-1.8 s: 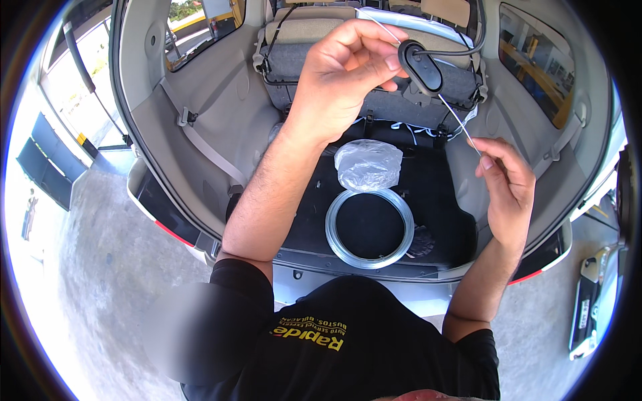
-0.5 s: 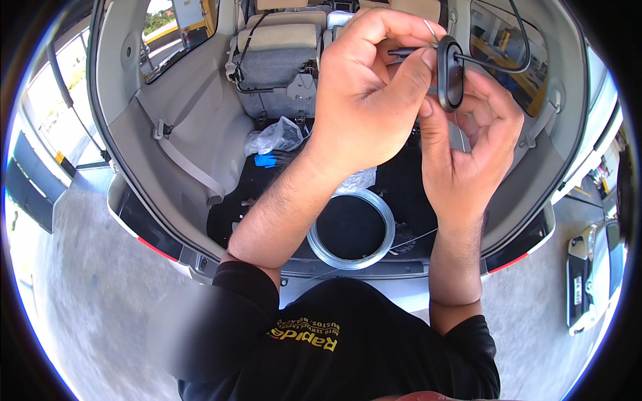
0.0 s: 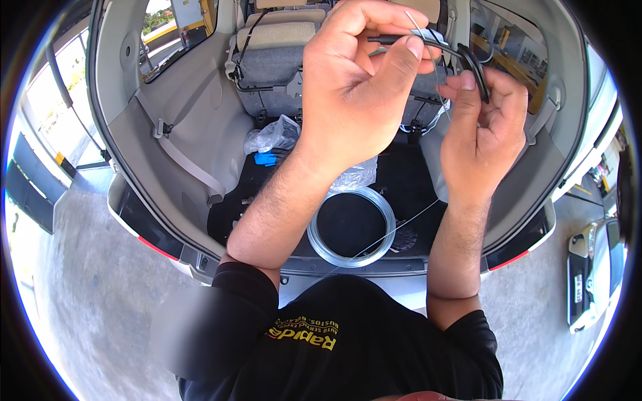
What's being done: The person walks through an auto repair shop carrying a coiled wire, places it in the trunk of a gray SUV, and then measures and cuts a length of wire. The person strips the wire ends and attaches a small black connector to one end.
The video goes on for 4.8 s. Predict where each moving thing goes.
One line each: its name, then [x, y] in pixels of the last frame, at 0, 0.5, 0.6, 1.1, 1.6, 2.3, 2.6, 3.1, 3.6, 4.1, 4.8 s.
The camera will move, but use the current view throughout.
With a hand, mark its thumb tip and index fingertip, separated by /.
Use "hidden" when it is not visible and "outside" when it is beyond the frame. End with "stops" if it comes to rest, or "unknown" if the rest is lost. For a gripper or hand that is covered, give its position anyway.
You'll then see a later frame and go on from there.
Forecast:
black oval rubber grommet: [475, 72] [488, 54] [486, 64] [489, 70] [500, 74] [487, 76] [477, 72] [489, 67] [476, 74] [462, 71] [458, 79]
length of thin silver wire: [441, 100] [451, 119] [457, 128] [435, 71] [437, 67] [444, 142] [440, 134] [446, 124] [415, 174] [431, 145] [431, 143]
thin black cable: [441, 46] [450, 53] [452, 56] [462, 72] [467, 72] [464, 72] [509, 63] [508, 41] [500, 57] [445, 78] [440, 83]
left hand: [412, 45]/[408, 27] [409, 46]/[406, 26] [413, 48]/[410, 28] [424, 73]/[426, 44] [431, 77]/[432, 48] [430, 75]/[440, 62] [428, 79]/[443, 73] [443, 100]/[436, 85] [426, 98]/[443, 78] [415, 86]/[434, 69] [408, 92]/[426, 73]
right hand: [463, 78]/[476, 73] [438, 91]/[437, 67] [438, 85]/[439, 66] [436, 88]/[438, 70] [439, 85]/[437, 83] [446, 86]/[437, 87] [449, 84]/[434, 88] [472, 72]/[447, 78] [454, 89]/[433, 84] [426, 108]/[418, 89] [425, 105]/[419, 96]

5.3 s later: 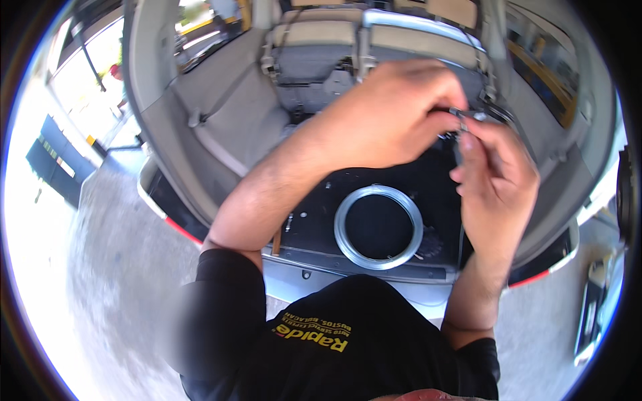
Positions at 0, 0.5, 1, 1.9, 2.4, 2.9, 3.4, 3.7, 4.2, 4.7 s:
black oval rubber grommet: [492, 113] [493, 106] [497, 96] [452, 87] [446, 80] [467, 83] [433, 53] [463, 56] [450, 102] [438, 87]
length of thin silver wire: [459, 155] [478, 126] [487, 161] [439, 173] [421, 170] [442, 184] [437, 95] [489, 246] [486, 244] [490, 237]
thin black cable: [456, 112] [522, 93] [525, 87] [459, 68] [452, 63] [484, 69] outside [465, 5] [472, 53] [453, 33]
left hand: [455, 122]/[460, 107] [463, 121]/[457, 104] [472, 110]/[467, 96] [445, 125]/[439, 94] [433, 117]/[435, 85] [453, 121]/[458, 88] [426, 74]/[418, 46] [446, 71]/[435, 49] [422, 72]/[433, 71] [428, 77]/[431, 73]
right hand: [471, 138]/[470, 126] [482, 136]/[477, 113] [490, 114]/[483, 98] [453, 110]/[451, 100] [448, 100]/[443, 93] [466, 97]/[464, 91] [447, 120]/[459, 98] [480, 132]/[486, 112] [488, 170]/[499, 174] [463, 136]/[481, 131]

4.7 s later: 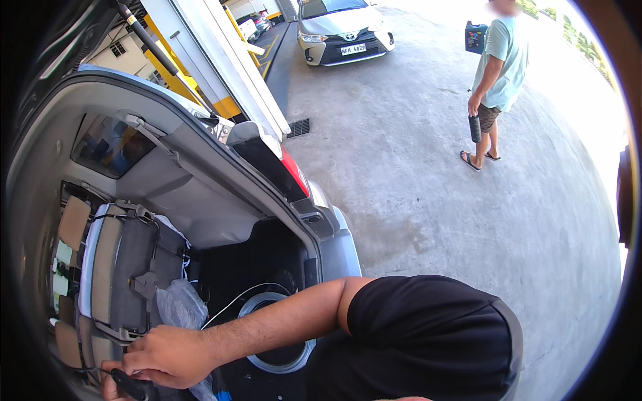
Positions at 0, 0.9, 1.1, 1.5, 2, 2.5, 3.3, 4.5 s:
black oval rubber grommet: [128, 384] [123, 367] [102, 339] [112, 342] [114, 352] [112, 360] [105, 363] [122, 382]
length of thin silver wire: [226, 307] [154, 368] [164, 366] [191, 374] [187, 304] [196, 300] [165, 281] [175, 282]
thin black cable: [92, 370] [111, 343] [123, 355] [98, 324] [90, 352] [90, 365] [79, 360] [98, 381]
left hand: [125, 378]/[121, 369] [146, 381]/[136, 372] [146, 380]/[136, 371] [141, 366]/[135, 361] [142, 374]/[137, 373] [145, 380]/[132, 371] [133, 385]/[118, 367] [137, 387]/[134, 381]
right hand: [149, 377]/[140, 371] [124, 357]/[118, 363] [105, 340]/[109, 334] [120, 360]/[128, 363] [134, 368]/[131, 352] [141, 377]/[140, 365] [132, 382]/[131, 366] [153, 392]/[145, 373]

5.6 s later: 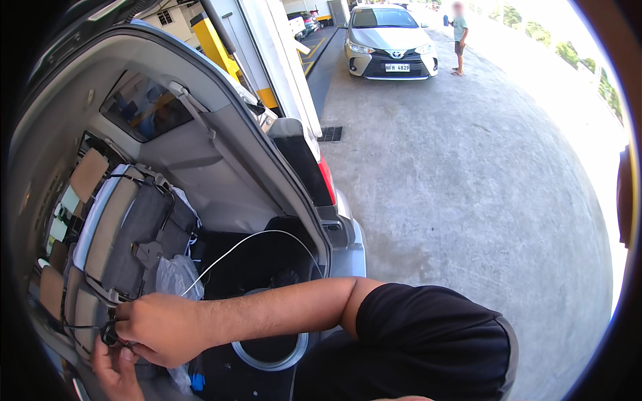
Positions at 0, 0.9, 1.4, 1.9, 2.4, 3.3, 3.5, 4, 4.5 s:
black oval rubber grommet: [110, 332] [121, 312] [115, 305] [115, 306] [105, 303] [102, 301] stops
length of thin silver wire: [211, 268] [212, 285] [119, 324] [118, 324] [117, 328] [134, 320] [105, 318] [106, 321] [128, 320]
thin black cable: [84, 327] [98, 298] [104, 287] [102, 287] [89, 283] [109, 311] [85, 282] [87, 289] [90, 301]
left hand: [129, 347]/[119, 336] [136, 336]/[121, 325] [130, 329]/[115, 319] [125, 330]/[114, 317] [121, 327]/[114, 323] [115, 325]/[102, 315] [116, 320]/[98, 313] [114, 325]/[103, 313] [117, 319]/[103, 316]
right hand: [141, 353]/[138, 339] [141, 324]/[135, 321] [128, 320]/[127, 320] [130, 319]/[126, 321] [127, 319]/[128, 324] [114, 313]/[124, 322] [104, 311]/[124, 322] stops

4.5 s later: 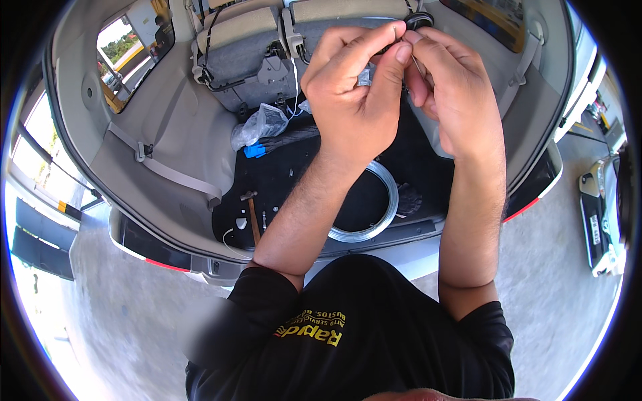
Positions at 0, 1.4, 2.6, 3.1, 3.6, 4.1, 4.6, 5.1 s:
black oval rubber grommet: [418, 21] [411, 39] [413, 34] [419, 22] [420, 41] [395, 50] [392, 47] [399, 40]
length of thin silver wire: [417, 66] [396, 48] [396, 53] [385, 37] [394, 49] [411, 122] [384, 126] [381, 135]
thin black cable: [411, 7] [422, 17] [409, 17] [397, 23] [381, 58] [367, 59] outside outside
left hand: [403, 49]/[401, 28] [395, 59]/[388, 53] [389, 56]/[385, 37] [390, 47]/[383, 21] [395, 59]/[391, 37] [387, 54]/[390, 40] [360, 40]/[387, 62] [356, 32]/[388, 67]
right hand: [411, 32]/[400, 60] [402, 49]/[397, 68] [408, 64]/[390, 59] [402, 68]/[389, 67] [406, 64]/[389, 77] [405, 21]/[391, 35] [397, 16]/[393, 37] [401, 11]/[393, 30]

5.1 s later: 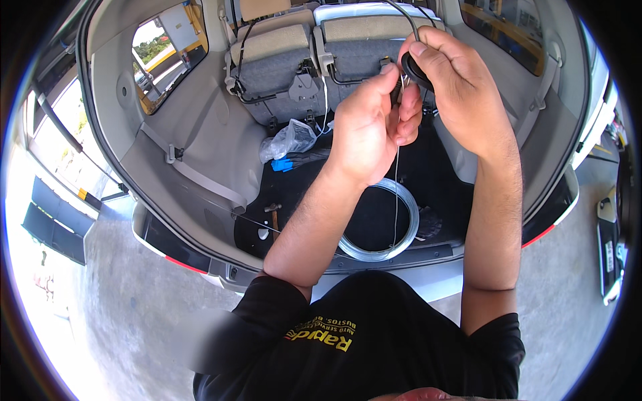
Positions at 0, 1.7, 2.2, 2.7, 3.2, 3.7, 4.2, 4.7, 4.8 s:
black oval rubber grommet: [416, 71] [458, 78] [442, 73] [445, 76] [437, 73] [442, 71] [435, 71] [433, 74] [426, 76]
length of thin silver wire: [397, 160] [432, 79] [366, 218] [430, 90] [369, 225] [430, 80] [424, 78] [421, 83] [417, 84]
thin black cable: [412, 27] [459, 38] [460, 40] [457, 41] [457, 34] [453, 30] [444, 34] [444, 39] [442, 34]
left hand: [378, 64]/[406, 98] [425, 98]/[418, 79] [424, 84]/[422, 79] [429, 83]/[429, 82] [424, 78]/[420, 76] [429, 85]/[422, 76] [419, 82]/[415, 81] [414, 85]/[410, 85] [413, 80]/[409, 80]
right hand: [418, 44]/[411, 61] [454, 51]/[442, 67] [437, 52]/[424, 57] [444, 54]/[427, 63] [429, 41]/[439, 63] [439, 36]/[427, 53] [428, 36]/[413, 57] [426, 44]/[412, 61] [425, 46]/[409, 59]

